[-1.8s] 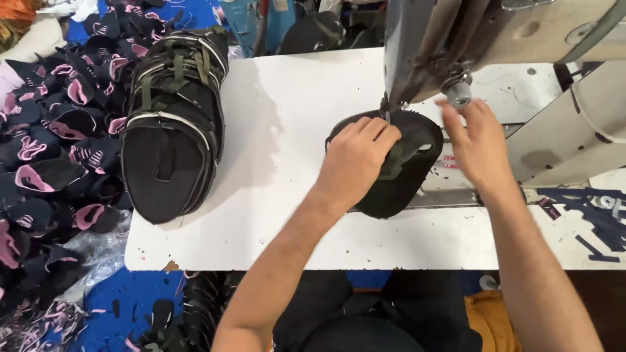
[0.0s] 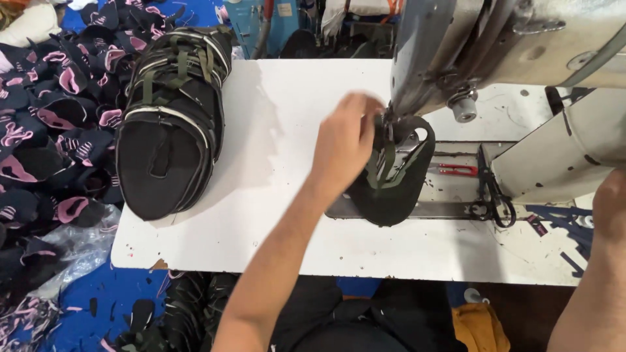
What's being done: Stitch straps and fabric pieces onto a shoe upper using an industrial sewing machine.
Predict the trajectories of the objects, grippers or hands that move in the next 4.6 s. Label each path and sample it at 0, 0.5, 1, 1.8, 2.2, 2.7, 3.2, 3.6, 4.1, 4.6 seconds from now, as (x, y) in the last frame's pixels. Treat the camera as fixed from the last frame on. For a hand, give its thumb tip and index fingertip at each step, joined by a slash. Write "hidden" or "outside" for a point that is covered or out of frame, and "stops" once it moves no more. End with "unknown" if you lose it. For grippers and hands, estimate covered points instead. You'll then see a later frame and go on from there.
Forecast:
black shoe upper with green strap: (391, 168) (380, 156) (382, 160) (390, 162) (388, 144) (383, 112) (360, 131) (363, 146) (376, 149) (373, 149)
left hand: (372, 115)/(377, 107) (378, 133)/(348, 144) (369, 160)/(353, 172) (375, 179)/(381, 167) (367, 159)/(375, 147) (372, 142)/(374, 118) (391, 170)/(374, 146) (397, 188)/(376, 166) (363, 138)/(365, 113) (371, 145)/(369, 142)

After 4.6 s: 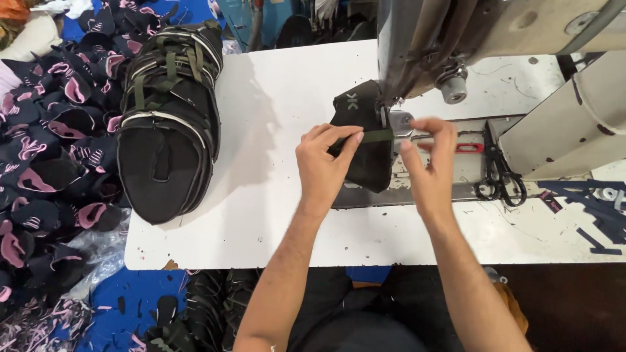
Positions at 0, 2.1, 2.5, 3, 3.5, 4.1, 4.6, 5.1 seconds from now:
black shoe upper with green strap: (364, 137) (357, 130) (350, 121) (388, 162) (382, 158) (386, 152) (389, 150) (389, 157)
left hand: (359, 133)/(357, 130) (350, 127)/(333, 110) (360, 82)/(359, 46) (377, 160)/(377, 131) (376, 166)/(378, 161) (370, 156)/(377, 152) (366, 144)/(375, 135) (366, 142)/(375, 134)
right hand: (405, 142)/(415, 127) (612, 164)/(604, 157) (396, 184)/(404, 161) (397, 139)/(410, 111) (395, 133)/(404, 116) (396, 114)/(402, 111) (408, 111)/(412, 97) outside/(621, 126)

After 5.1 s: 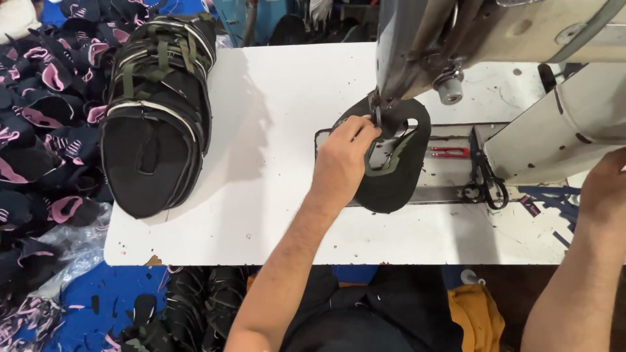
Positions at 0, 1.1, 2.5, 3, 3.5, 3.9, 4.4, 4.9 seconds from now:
black shoe upper with green strap: (389, 152) (372, 139) (372, 138) (376, 145) (389, 137) (386, 123) (387, 110) (365, 111)
left hand: (367, 137)/(376, 129) (365, 119)/(367, 116) (347, 128)/(348, 127) (340, 121)/(337, 100) (367, 165)/(373, 161) (364, 143)/(368, 142) (360, 123)/(367, 124) (205, 159)/(164, 159)
right hand: (622, 142)/(607, 129) (395, 111)/(389, 101) (591, 177)/(599, 169) (600, 173)/outside (396, 177)/(389, 154) (409, 155)/(385, 140) (611, 143)/(607, 137) unknown

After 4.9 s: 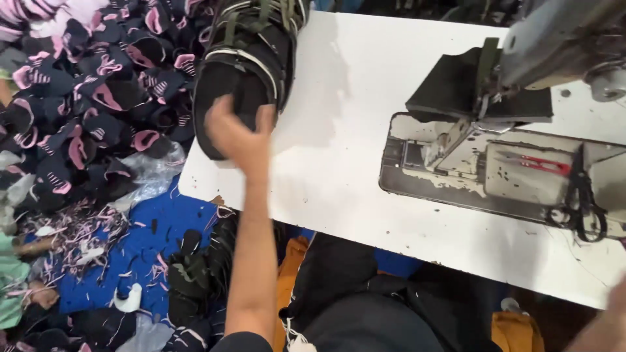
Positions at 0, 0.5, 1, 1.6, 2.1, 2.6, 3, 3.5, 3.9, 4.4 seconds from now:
black shoe upper with green strap: (474, 90) (474, 90) (474, 90) (474, 90) (474, 90) (474, 90) (474, 90) (474, 90) (483, 25) outside
black shoe upper with green strap: (233, 98) (206, 120) (396, 169) (386, 155) (438, 264) (463, 142) (466, 132) (448, 141) stops
red thread snips: (536, 163) (536, 163) (536, 163) (536, 163) (536, 163) (536, 163) (559, 147) (587, 126) (611, 110) hidden
left hand: (273, 111)/(236, 103) (203, 159)/(189, 148) (361, 168)/(345, 143) (392, 191)/(390, 178) (437, 271)/(428, 223) (454, 117)/(447, 112) (459, 96)/(457, 94) (464, 53)/(444, 5) (472, 60)/(458, 28) outside

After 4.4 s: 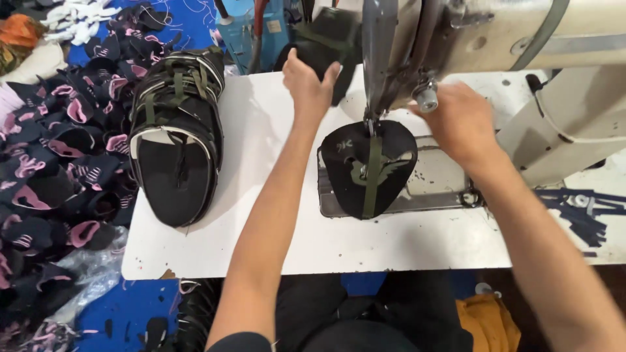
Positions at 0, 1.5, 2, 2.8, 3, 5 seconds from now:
left hand: (338, 65)/(304, 46) (354, 159)/(360, 156) (356, 156)/(364, 150) (362, 157)/(368, 149) (363, 152)/(369, 145) (356, 143)/(343, 168)
right hand: (415, 110)/(428, 104) (386, 130)/(394, 121) (387, 125)/(395, 116) (381, 135)/(390, 119) (400, 131)/(401, 119) (596, 135)/(590, 117)

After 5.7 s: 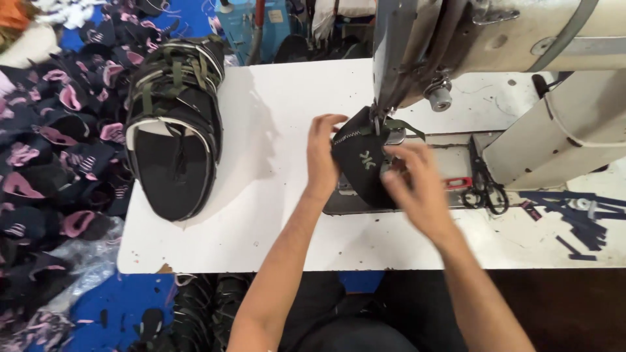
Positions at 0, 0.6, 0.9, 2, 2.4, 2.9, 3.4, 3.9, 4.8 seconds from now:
black shoe upper with green strap: (369, 159) (380, 152) (377, 152) (382, 110) (352, 121) (353, 139) (362, 143) (357, 138) (353, 139)
left hand: (343, 138)/(342, 118) (353, 159)/(354, 161) (365, 173)/(367, 165) (371, 136)/(368, 126) (376, 159)/(363, 141) (374, 184)/(360, 166) (362, 138)/(363, 118) (360, 140)/(356, 140) (348, 138)/(334, 126)
right hand: (386, 175)/(387, 150) (431, 134)/(438, 129) (401, 181)/(388, 152) (413, 166)/(394, 130) (601, 155)/(583, 147) (585, 174)/(590, 154) (374, 181)/(377, 188) (398, 156)/(401, 149) (381, 145)/(387, 123)

